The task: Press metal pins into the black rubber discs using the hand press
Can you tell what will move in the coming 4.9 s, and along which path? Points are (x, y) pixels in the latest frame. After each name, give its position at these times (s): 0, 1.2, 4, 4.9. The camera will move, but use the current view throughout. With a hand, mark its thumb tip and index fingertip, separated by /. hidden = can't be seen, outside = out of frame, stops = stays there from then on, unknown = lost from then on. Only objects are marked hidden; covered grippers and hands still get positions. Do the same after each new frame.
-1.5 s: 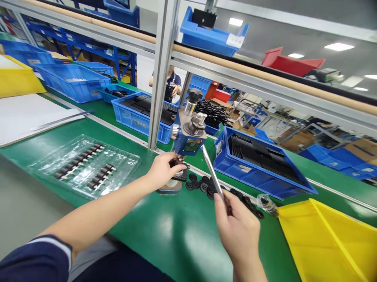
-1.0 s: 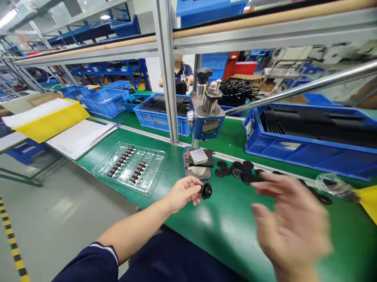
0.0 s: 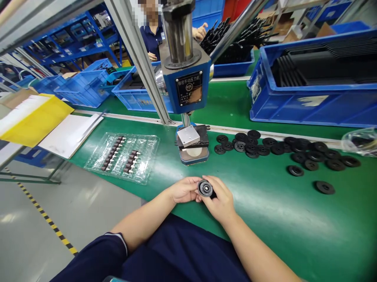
dark cylindrical metal pin: (199, 189) (190, 198) (173, 152) (173, 152)
black disc assembly with metal center: (206, 188) (200, 200) hidden hidden
dark cylindrical metal pin: (135, 154) (135, 154) hidden (128, 148)
left hand: (201, 184)/(205, 187) (202, 208)/(196, 199) (133, 152)/(139, 147) (136, 150)/(132, 146)
right hand: (203, 190)/(203, 177) (203, 215)/(203, 191) unknown

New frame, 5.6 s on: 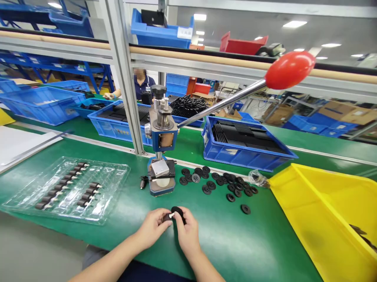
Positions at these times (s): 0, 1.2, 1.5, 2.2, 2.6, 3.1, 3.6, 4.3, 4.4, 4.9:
dark cylindrical metal pin: (167, 217) (163, 215) (160, 211) (157, 210) (158, 214) (159, 217) (158, 219) stops
black rubber disc: (178, 214) (166, 212) (165, 209) (161, 208) (163, 211) (165, 214) (163, 217) stops
black ridged rubber disc: (230, 197) (230, 197) (222, 200) (173, 211) (174, 211) (177, 208) (164, 217) stops
left hand: (171, 222)/(173, 216) (169, 218)/(167, 216) (168, 215)/(165, 212) (167, 215)/(163, 209) (168, 218)/(168, 216) (168, 218)/(169, 215) (166, 221)/(171, 213) stops
right hand: (177, 213)/(174, 210) (175, 226)/(180, 202) (220, 200)/(223, 193) (170, 217)/(177, 205) (173, 215)/(178, 206) (176, 214)/(179, 203) (164, 225)/(167, 210) stops

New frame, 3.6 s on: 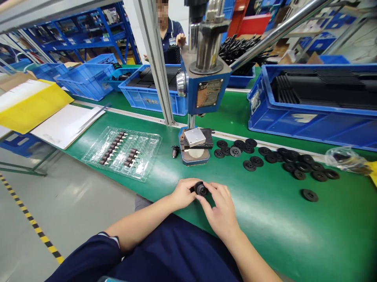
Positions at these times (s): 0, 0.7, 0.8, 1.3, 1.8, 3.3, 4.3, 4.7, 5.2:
dark cylindrical metal pin: (194, 189) (194, 189) (194, 189) (194, 190) (201, 188) (189, 128) (192, 128) (191, 129) (190, 131)
black rubber disc: (199, 188) (199, 188) (199, 189) (199, 189) (205, 187) (193, 124) (196, 125) stops
black ridged rubber disc: (202, 190) (203, 189) (202, 190) (202, 189) (211, 190) (196, 118) (204, 121) (200, 121) (194, 122)
left hand: (202, 192)/(207, 185) (203, 192)/(208, 185) (202, 193)/(208, 186) (200, 192)/(207, 187) (206, 195)/(205, 187) (200, 130)/(199, 127) (204, 130)/(200, 127) stops
right hand: (200, 195)/(203, 183) (199, 195)/(202, 183) (200, 195)/(203, 183) (200, 195)/(202, 183) (204, 193)/(206, 184) (219, 182)/(219, 175) (196, 149)/(212, 132) unknown

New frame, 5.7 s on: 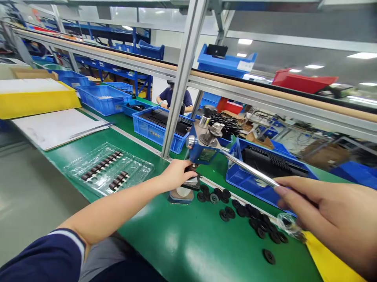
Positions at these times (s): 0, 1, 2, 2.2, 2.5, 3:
steel press lever with red knob: (262, 177) (246, 190) (242, 188) (237, 188) stops
right hand: (270, 189)/(268, 192) (260, 207)/(251, 200) (257, 208)/(247, 202) (253, 210)/(244, 195) stops

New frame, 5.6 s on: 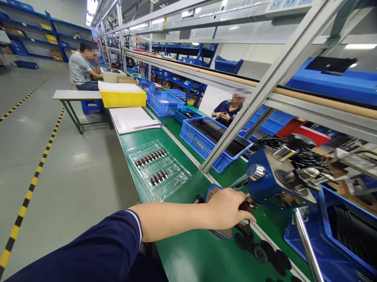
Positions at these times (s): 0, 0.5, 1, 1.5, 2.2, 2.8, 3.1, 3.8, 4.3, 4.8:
dark cylindrical metal pin: (244, 207) (242, 205) (217, 256) (203, 265) (204, 265) (205, 266) (206, 266) (205, 265) (207, 269) (203, 265)
black rubber disc: (249, 204) (248, 203) (226, 263) (211, 273) (211, 274) (212, 274) (214, 273) (212, 271) (212, 274) (209, 273)
black ridged rubber disc: hidden hidden (229, 265) (211, 274) (212, 275) (214, 275) (214, 274) (212, 273) (213, 277) (210, 275)
left hand: (263, 223)/(244, 211) (259, 220)/(243, 207) (226, 269)/(221, 255) (207, 279)/(207, 271) (210, 276)/(211, 272) (207, 274)/(210, 275) (207, 271)/(211, 276) (207, 267)/(219, 271) (205, 269)/(220, 275) (206, 271)/(215, 273)

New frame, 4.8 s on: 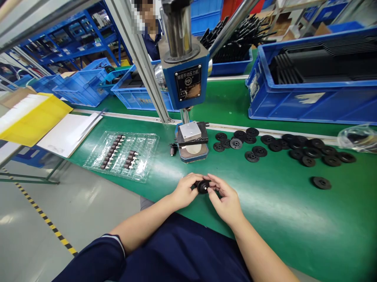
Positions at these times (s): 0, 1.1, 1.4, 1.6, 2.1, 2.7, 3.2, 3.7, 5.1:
dark cylindrical metal pin: (133, 154) (133, 154) (133, 154) (133, 154) (133, 154) (135, 152) (133, 151) hidden (206, 182)
black rubber disc: (259, 151) (259, 151) (259, 151) (259, 151) (259, 151) (259, 151) (264, 157) (271, 167) (212, 181)
left hand: (201, 187)/(206, 183) (207, 191)/(207, 183) (212, 191)/(209, 180) (211, 191)/(208, 181) (133, 160)/(140, 152) (134, 157)/(135, 156) (136, 154)/(132, 155) unknown

